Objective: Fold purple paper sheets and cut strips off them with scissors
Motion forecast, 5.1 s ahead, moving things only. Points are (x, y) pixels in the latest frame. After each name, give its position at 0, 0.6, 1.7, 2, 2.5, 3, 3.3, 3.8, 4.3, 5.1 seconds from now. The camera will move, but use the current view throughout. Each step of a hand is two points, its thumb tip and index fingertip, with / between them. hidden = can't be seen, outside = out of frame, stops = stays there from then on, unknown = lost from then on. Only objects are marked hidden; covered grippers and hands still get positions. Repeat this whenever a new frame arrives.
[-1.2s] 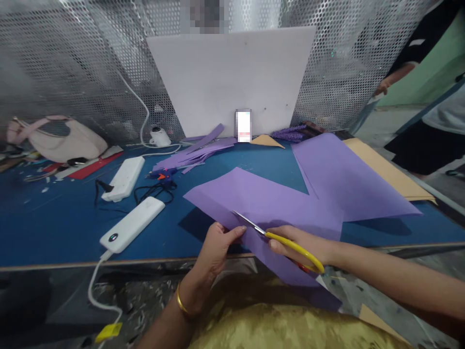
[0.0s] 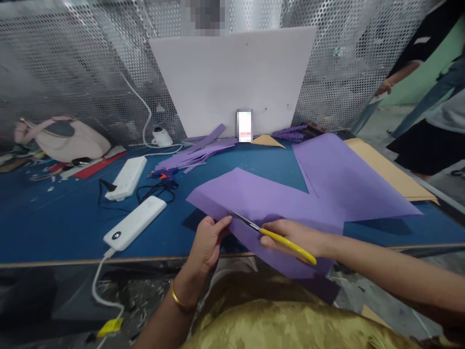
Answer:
scissors with yellow and red handles: (267, 234) (263, 231) (258, 231) (256, 229) (254, 230) (252, 226) (252, 227) (249, 227) (246, 224) (243, 222)
left hand: (235, 216)/(231, 212) (237, 217)/(232, 214) (221, 208)/(215, 211) (221, 208)/(216, 209) (224, 210)/(222, 209) (225, 209)/(224, 207) (215, 203)/(212, 205) (217, 204)/(211, 210) (215, 203)/(209, 210) (217, 205)/(213, 209)
right hand: (255, 243)/(270, 248) (249, 240)/(267, 245) (243, 240)/(258, 243) (243, 238)/(258, 243) (240, 240)/(256, 243) (239, 235)/(253, 240) (240, 237)/(254, 241) (236, 235)/(250, 239) (231, 232)/(248, 238) (228, 229)/(247, 234)

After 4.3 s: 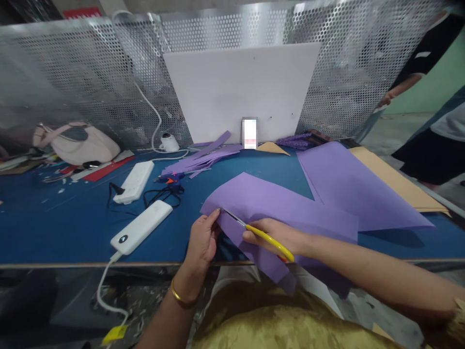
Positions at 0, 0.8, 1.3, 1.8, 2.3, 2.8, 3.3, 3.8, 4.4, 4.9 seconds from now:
scissors with yellow and red handles: (254, 231) (250, 228) (249, 229) (248, 229) (245, 226) (252, 217) (262, 209) (313, 177) (295, 178) (296, 176)
purple paper sheet: (280, 213) (282, 213) (284, 213) (286, 213) (286, 212) (295, 220) stops
purple paper strip: hidden hidden hidden hidden (245, 247) (247, 244) (257, 236) (251, 190) (210, 151) hidden
left hand: (222, 208)/(216, 215) (224, 210)/(220, 215) (221, 209)/(218, 209) (222, 209)/(220, 208) (222, 208)/(221, 209) (220, 207)/(220, 208) (245, 202)/(243, 199) (257, 177)/(260, 177) (215, 142)/(212, 142) (270, 239)/(270, 214)
right hand: (238, 238)/(255, 245) (235, 235)/(254, 241) (232, 236)/(252, 242) (230, 238)/(252, 242) (226, 232)/(249, 240) (244, 208)/(246, 226) (249, 223)/(259, 219) (305, 167)/(301, 171) (285, 175)/(283, 176) (286, 168)/(284, 180)

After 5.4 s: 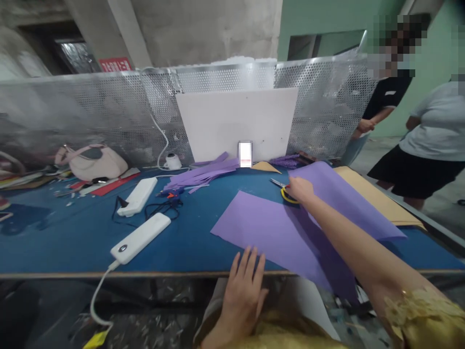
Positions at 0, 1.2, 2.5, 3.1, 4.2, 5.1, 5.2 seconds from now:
purple paper sheet: (280, 236) (191, 190) (249, 228) (253, 224) (253, 223) (253, 227) (253, 227)
left hand: (264, 284)/(265, 258) (181, 193)/(182, 191) (211, 266)/(219, 256) (216, 243)/(209, 253) (208, 240)/(201, 246) (246, 293)/(238, 247) (250, 293)/(236, 247)
right hand: (282, 187)/(287, 184) (283, 286)/(271, 268) (311, 241)/(304, 244) (309, 234)/(315, 241) (309, 231)/(323, 240) stops

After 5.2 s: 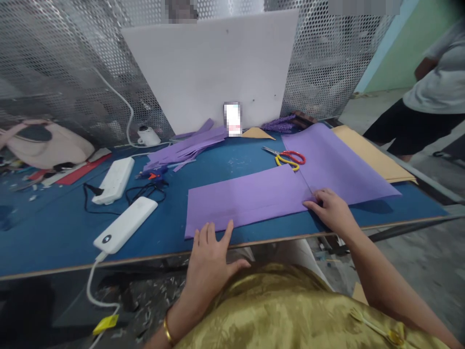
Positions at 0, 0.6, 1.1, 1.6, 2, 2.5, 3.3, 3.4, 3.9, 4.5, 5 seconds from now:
left hand: (248, 261)/(231, 222) (268, 258)/(254, 217) (255, 252)/(251, 218) (262, 253)/(254, 216) (262, 251)/(254, 215) (246, 249)/(222, 225) (259, 247)/(256, 220) (263, 250)/(257, 219) (257, 244)/(249, 218) (249, 248)/(242, 220) (268, 251)/(255, 219)
right hand: (304, 198)/(316, 206) (307, 198)/(316, 205) (256, 258)/(251, 225) (272, 238)/(277, 209) (293, 223)/(310, 199) (246, 260)/(253, 220) (270, 237)/(275, 209) (288, 225)/(292, 202) (249, 255)/(256, 218) (262, 246)/(273, 210) (285, 231)/(290, 204)

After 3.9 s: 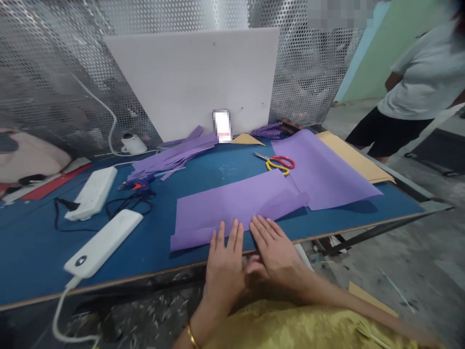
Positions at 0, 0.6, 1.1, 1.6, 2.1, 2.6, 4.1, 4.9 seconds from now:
left hand: (251, 255)/(242, 226) (243, 259)/(235, 230) (262, 261)/(248, 228) (225, 273)/(205, 239) (259, 267)/(247, 232) (244, 268)/(221, 233) (215, 258)/(203, 230) (211, 260)/(200, 233)
right hand: (243, 267)/(248, 226) (256, 257)/(266, 217) (279, 239)/(282, 210) (291, 231)/(294, 205) (249, 261)/(246, 229) (287, 233)/(285, 212) (280, 229)/(295, 206) (290, 227)/(293, 205)

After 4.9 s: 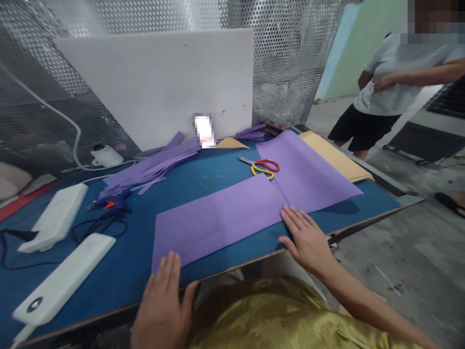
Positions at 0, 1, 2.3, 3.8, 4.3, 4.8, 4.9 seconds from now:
scissors with yellow and red handles: (259, 166) (259, 166) (259, 166) (259, 166) (256, 167) (263, 169) (272, 160)
purple paper sheet: (220, 217) (219, 218) (221, 218) (218, 226) (220, 223) (223, 215) (215, 200)
left hand: (193, 284)/(177, 256) (228, 280)/(213, 245) (202, 289)/(181, 254) (183, 276)/(183, 255) (191, 258)/(201, 252) (215, 235)/(225, 235) (213, 211)/(217, 216)
right hand: (276, 236)/(279, 211) (264, 249)/(261, 224) (286, 231)/(282, 212) (279, 220)/(270, 223) (262, 170)/(266, 168) (267, 174)/(268, 168) (267, 163)/(269, 163)

